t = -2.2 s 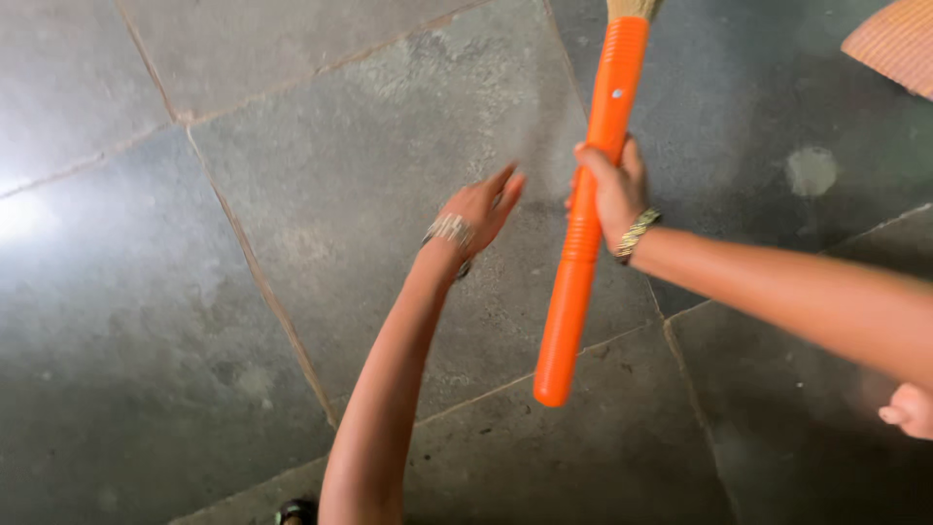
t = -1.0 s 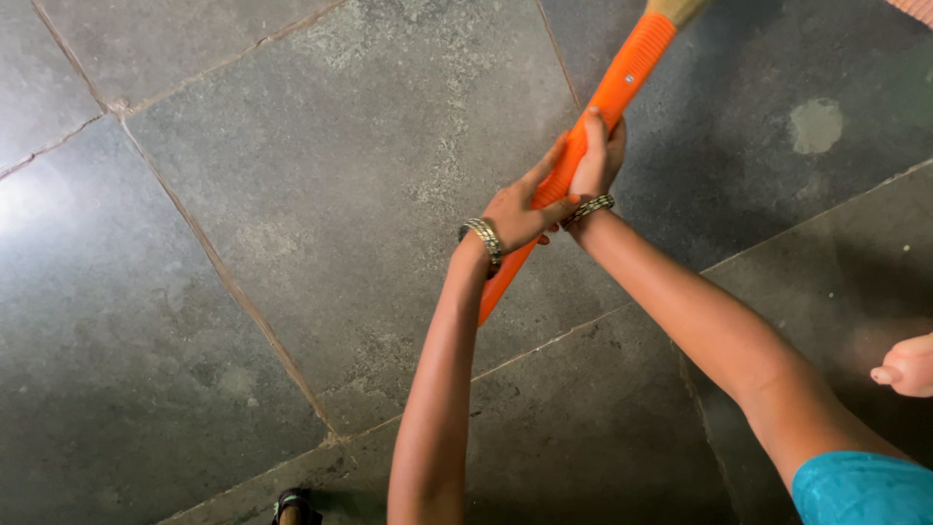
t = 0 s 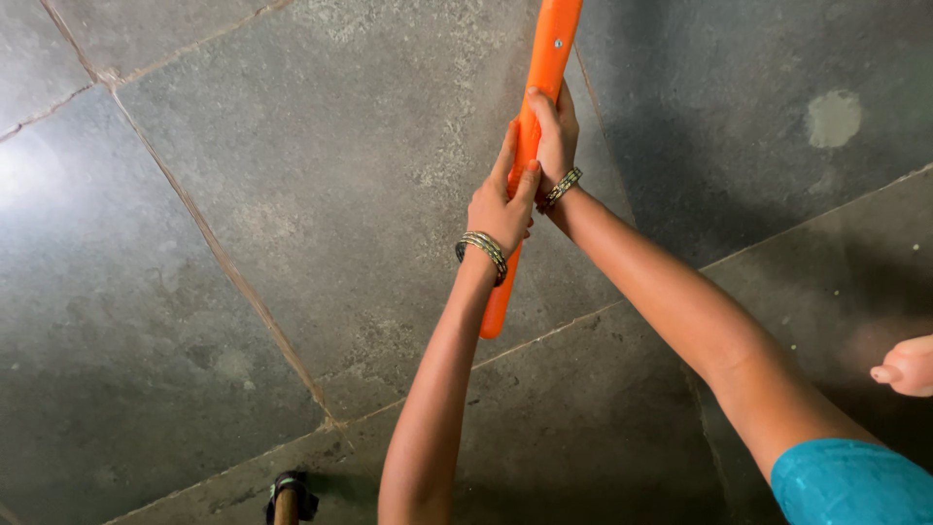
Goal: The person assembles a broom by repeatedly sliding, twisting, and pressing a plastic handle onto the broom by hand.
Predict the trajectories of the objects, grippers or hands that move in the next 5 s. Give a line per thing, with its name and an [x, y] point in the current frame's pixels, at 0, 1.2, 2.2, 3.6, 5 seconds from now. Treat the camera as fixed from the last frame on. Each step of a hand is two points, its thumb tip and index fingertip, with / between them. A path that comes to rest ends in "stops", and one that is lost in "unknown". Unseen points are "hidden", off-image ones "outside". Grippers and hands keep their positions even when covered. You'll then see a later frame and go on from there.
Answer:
grass broom with orange plastic handle: [545, 76] [416, 119] [502, 90] [441, 124] outside
left hand: [536, 167]/[508, 122] [468, 199]/[427, 177] [513, 181]/[482, 141] [470, 226]/[415, 186] [757, 33]/[718, 9]
right hand: [534, 96]/[534, 75] [420, 146]/[419, 103] [492, 111]/[498, 117] [521, 149]/[525, 150] outside

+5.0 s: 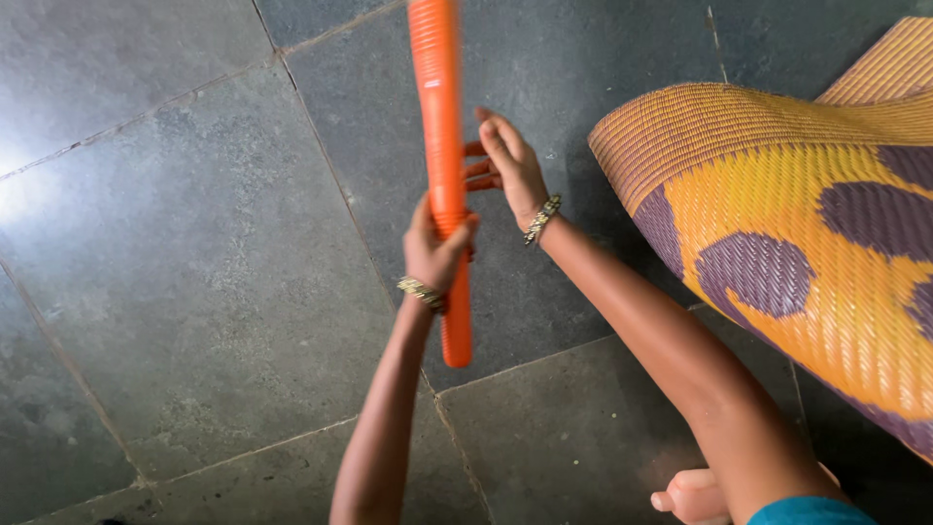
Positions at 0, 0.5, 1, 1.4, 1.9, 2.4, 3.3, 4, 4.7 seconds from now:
grass broom with orange plastic handle: [442, 124] [610, 139] [529, 126] [514, 138] [426, 163] [529, 146] [580, 85] [525, 104] [458, 114]
left hand: [471, 220]/[450, 190] [564, 220]/[547, 175] [533, 220]/[514, 194] [508, 229]/[500, 204] [467, 246]/[442, 222] [499, 234]/[482, 204] [523, 207]/[497, 175] [505, 134]/[489, 100] [468, 165]/[436, 129]
right hand: [483, 131]/[473, 118] [577, 146]/[582, 146] [510, 151]/[517, 142] [491, 160]/[504, 154] [415, 194]/[425, 173] [497, 162]/[508, 152] [543, 97]/[560, 92] [522, 60]/[510, 45] [450, 124]/[459, 72]

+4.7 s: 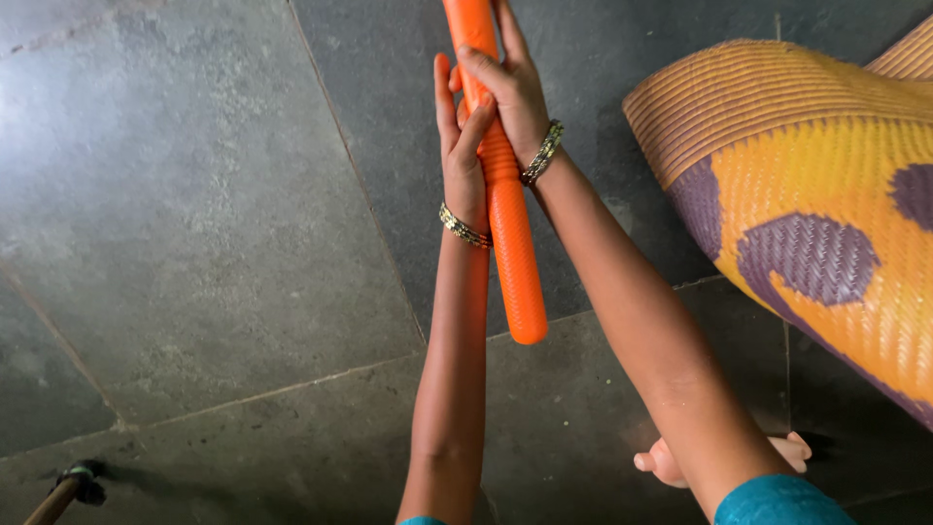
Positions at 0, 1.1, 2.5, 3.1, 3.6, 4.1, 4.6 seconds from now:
grass broom with orange plastic handle: [475, 44] [406, 143] [504, 160] [458, 168] [483, 165] [470, 176] [414, 167]
left hand: [482, 108]/[447, 62] [418, 189]/[400, 153] [508, 183]/[488, 132] [462, 185]/[442, 148] [481, 177]/[480, 148] [456, 179]/[442, 148] [413, 209]/[428, 181]
right hand: [465, 55]/outside [386, 156]/[389, 104] [514, 138]/[497, 148] [456, 142]/[451, 161] [500, 139]/[483, 156] [468, 149]/[463, 170] [397, 177]/[405, 172]

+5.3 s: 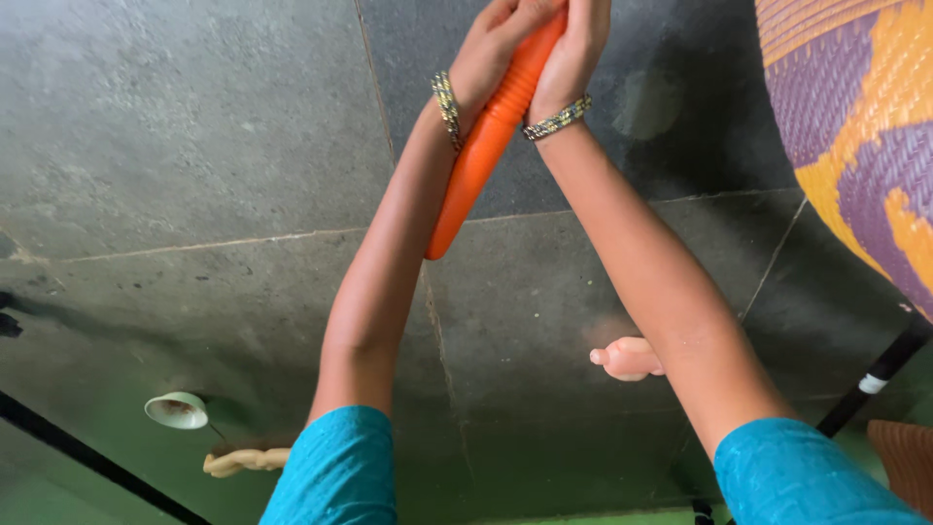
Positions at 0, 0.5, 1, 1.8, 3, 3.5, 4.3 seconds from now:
grass broom with orange plastic handle: [541, 39] outside outside outside outside outside hidden
left hand: [537, 8]/[554, 7] outside [539, 3]/outside outside outside outside unknown

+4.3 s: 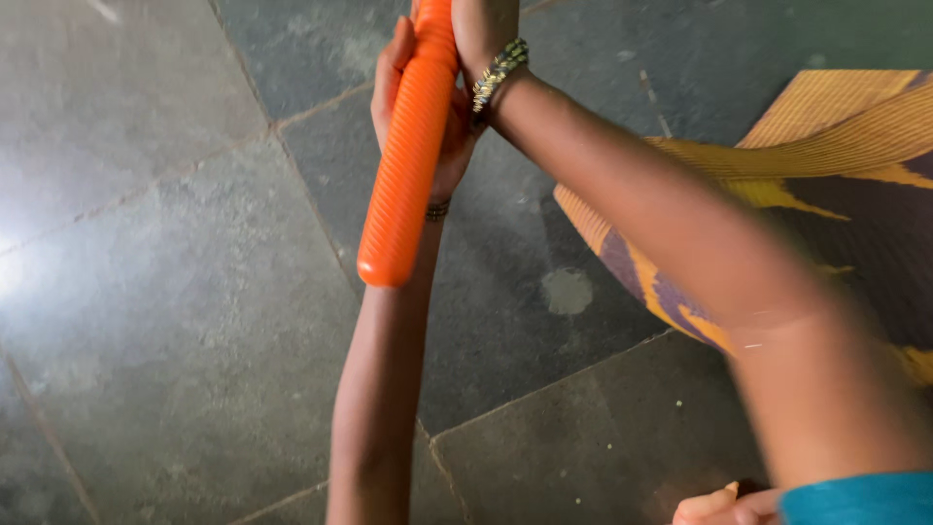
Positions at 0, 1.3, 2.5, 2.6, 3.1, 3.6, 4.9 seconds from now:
grass broom with orange plastic handle: [433, 29] [603, 120] [616, 97] [651, 83] [675, 99] [578, 173] [499, 243]
left hand: [394, 41]/[450, 26] [619, 203]/[597, 165] [602, 186]/[587, 165] [622, 186]/[611, 169] [628, 197]/[621, 212] [560, 205]/[554, 209] [510, 259]/[474, 240]
right hand: outside [599, 158]/[598, 132] [590, 115]/[608, 78] [621, 98]/[665, 55] [652, 106]/[676, 91] [565, 189]/[568, 162] [488, 257]/[490, 230]

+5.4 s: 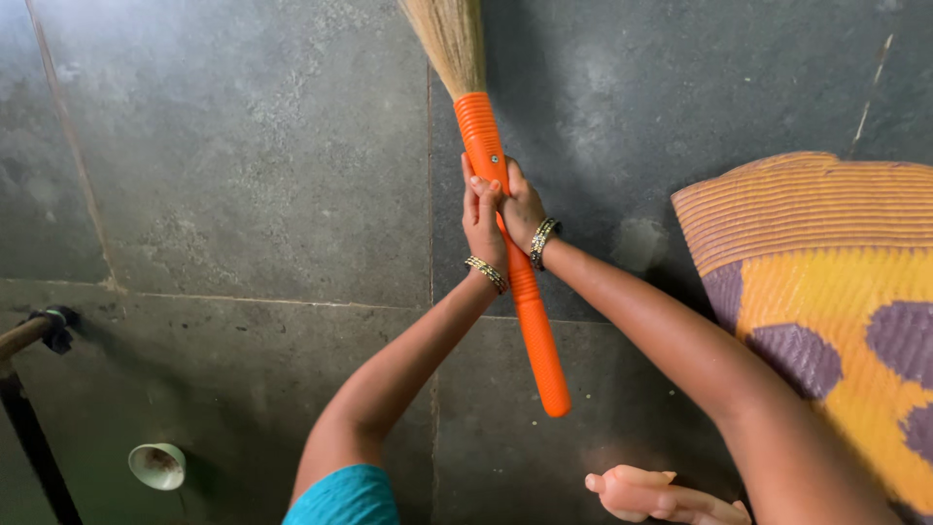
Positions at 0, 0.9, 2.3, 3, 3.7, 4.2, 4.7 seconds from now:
grass broom with orange plastic handle: [490, 169] [438, 167] [492, 167] [472, 138] [459, 123] [527, 132] [438, 124]
left hand: [490, 187]/[467, 159] [443, 181]/[415, 155] [494, 188]/[463, 151] [479, 160]/[442, 123] [466, 141]/[430, 118] [537, 156]/[526, 107] [442, 138]/[417, 118]
right hand: [475, 178]/[487, 166] [425, 177]/[434, 170] [482, 165]/[483, 163] [468, 140]/[470, 129] [449, 126]/[453, 124] [533, 127]/[517, 125] [428, 131]/[442, 124]

